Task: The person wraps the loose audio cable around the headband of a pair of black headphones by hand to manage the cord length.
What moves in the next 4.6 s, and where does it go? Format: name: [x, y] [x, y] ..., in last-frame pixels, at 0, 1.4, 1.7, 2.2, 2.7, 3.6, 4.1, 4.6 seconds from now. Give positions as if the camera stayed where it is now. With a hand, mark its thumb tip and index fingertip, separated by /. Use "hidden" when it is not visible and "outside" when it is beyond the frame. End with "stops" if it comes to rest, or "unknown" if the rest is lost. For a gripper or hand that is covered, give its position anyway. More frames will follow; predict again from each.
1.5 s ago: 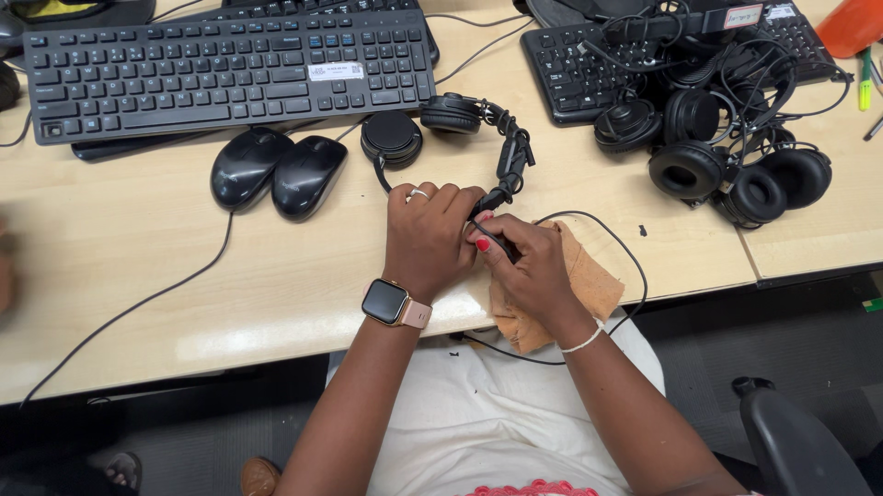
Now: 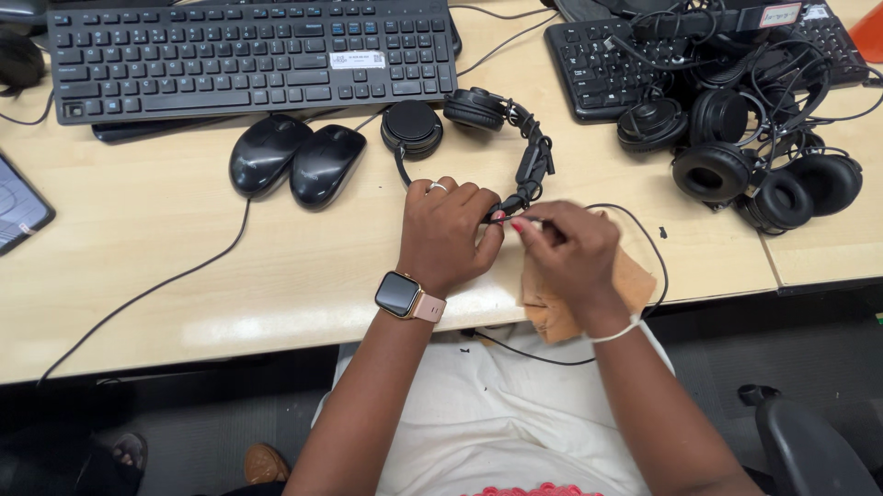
left hand: [495, 221]/[491, 210] [516, 231]/[497, 232] stops
right hand: [515, 219]/[529, 214] outside outside/[873, 306] outside/[872, 303] outside/[857, 297] outside [625, 213]/[625, 168] [595, 220]/[604, 210]

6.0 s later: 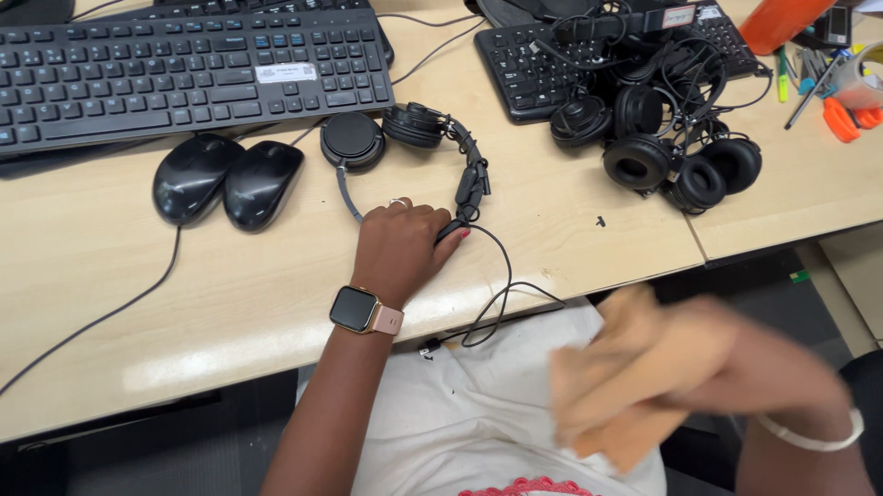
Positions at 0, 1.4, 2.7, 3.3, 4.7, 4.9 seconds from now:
black headphones with cable: [425, 163] [430, 165] [431, 164] [425, 168] [445, 181] [468, 176]
orange cloth: [628, 379] [486, 85] stops
left hand: [465, 235]/[439, 236] [470, 253]/[442, 238] [442, 256]/[444, 240] [438, 257]/[434, 245] [448, 257]/[441, 245] [452, 239]/[449, 220]
right hand: [632, 379]/[606, 340] [517, 316]/[512, 273] [693, 178]/[688, 186] [474, 46]/[473, 20] [420, 163]/[435, 144] [451, 134]/[455, 141]

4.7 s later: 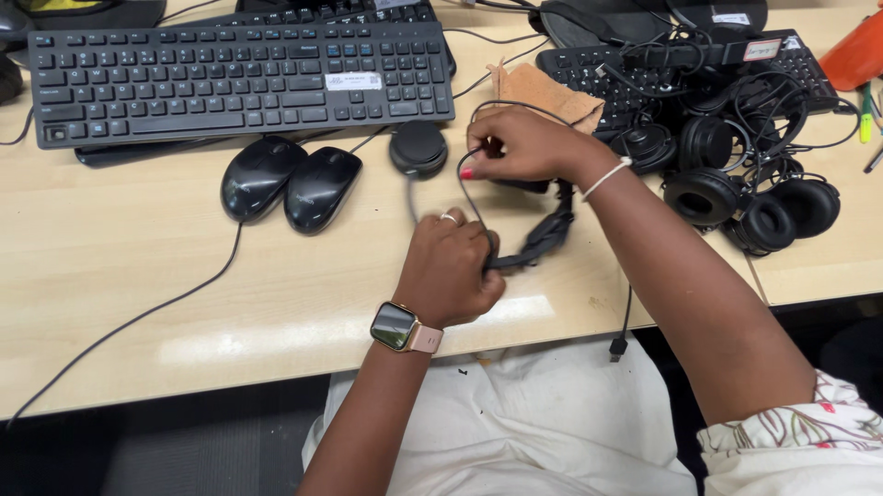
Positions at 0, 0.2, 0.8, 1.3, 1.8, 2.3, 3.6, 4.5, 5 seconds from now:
black headphones with cable: [494, 196] [519, 192] [535, 203] [452, 149] [476, 172] [480, 176] [483, 177] [480, 172] [481, 186]
left hand: [492, 272]/[485, 258] [498, 254]/[497, 235] [507, 249]/[480, 237] [504, 232]/[472, 216] [510, 248]/[509, 212] [488, 260]/[521, 230] [500, 253]/[510, 241] [496, 251]/[504, 241] [487, 237]/[499, 212]
right hand: [471, 176]/[486, 157] [504, 149]/[507, 156] [535, 206]/[524, 186] [534, 329]/[540, 325] [507, 324]/[520, 315] [516, 295]/[515, 294] [646, 277]/[647, 272] [573, 197]/[588, 172] [503, 271]/[515, 237]

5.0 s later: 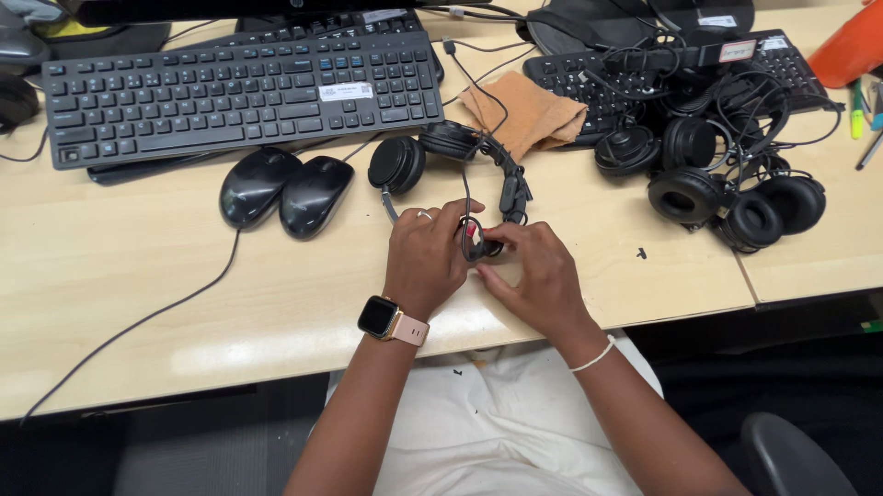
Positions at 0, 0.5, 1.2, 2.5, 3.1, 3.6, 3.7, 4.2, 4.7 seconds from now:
black headphones with cable: [461, 182] [462, 177] [478, 175] [474, 165] [479, 171] stops
left hand: [469, 232]/[478, 206] [461, 214]/[450, 210] [493, 252]/[474, 243] [490, 233]/[470, 232] [501, 239]/[474, 233] [505, 248]/[472, 250] [511, 261]/[471, 252] [493, 257]/[473, 250] [479, 257]/[470, 254]
right hand: [487, 264]/[495, 230] [484, 257]/[494, 239] [508, 242]/[519, 232] [540, 391]/[551, 382] [635, 361]/[625, 356] [795, 336]/[749, 290] [796, 301]/[756, 275] [814, 258]/[787, 261] [600, 58]/[587, 41]

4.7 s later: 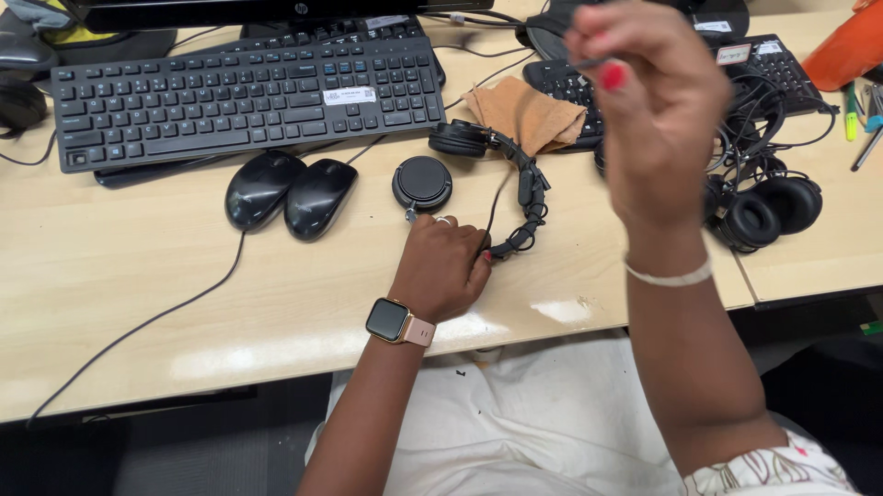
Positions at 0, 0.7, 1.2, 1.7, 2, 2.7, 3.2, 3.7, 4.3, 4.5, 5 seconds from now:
left hand: [484, 260]/[476, 258] [491, 249]/[485, 253] [483, 258]/[488, 248] [483, 241]/[480, 206] [486, 236]/[483, 204] [498, 230]/[477, 221] [509, 253]/[490, 241] [492, 260]/[502, 236] [502, 254]/[496, 242] stops
right hand: [601, 69]/[588, 54] [557, 222]/[555, 224] [478, 260]/[488, 178] [494, 237]/[488, 225] [492, 252]/[488, 242] [531, 290]/[532, 281] [558, 307]/[565, 304] [621, 247]/[605, 266] [602, 258]/[588, 273] [585, 268]/[575, 281] [581, 267]/[570, 280]

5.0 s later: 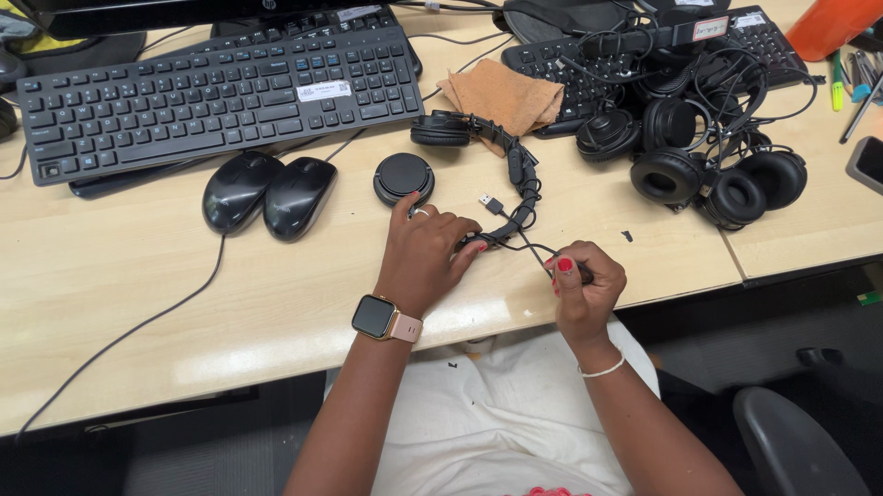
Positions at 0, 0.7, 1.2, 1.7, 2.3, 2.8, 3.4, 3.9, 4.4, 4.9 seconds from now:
left hand: [483, 246]/[474, 234] [483, 243]/[474, 234] [482, 237]/[480, 214] [481, 242]/[481, 224] [480, 251]/[490, 228] [495, 258]/[479, 238] [479, 248]/[480, 243] [484, 265]/[478, 242] [470, 255]/[477, 237] [467, 247]/[480, 203]
right hand: [561, 256]/[552, 269] [508, 305]/[525, 310] [524, 385]/[503, 360] [541, 397]/[547, 386] [587, 330]/[583, 333] [716, 277]/[624, 241] [645, 233]/[581, 203] [525, 288]/[461, 262] [511, 219]/[489, 163] [509, 215]/[527, 141]

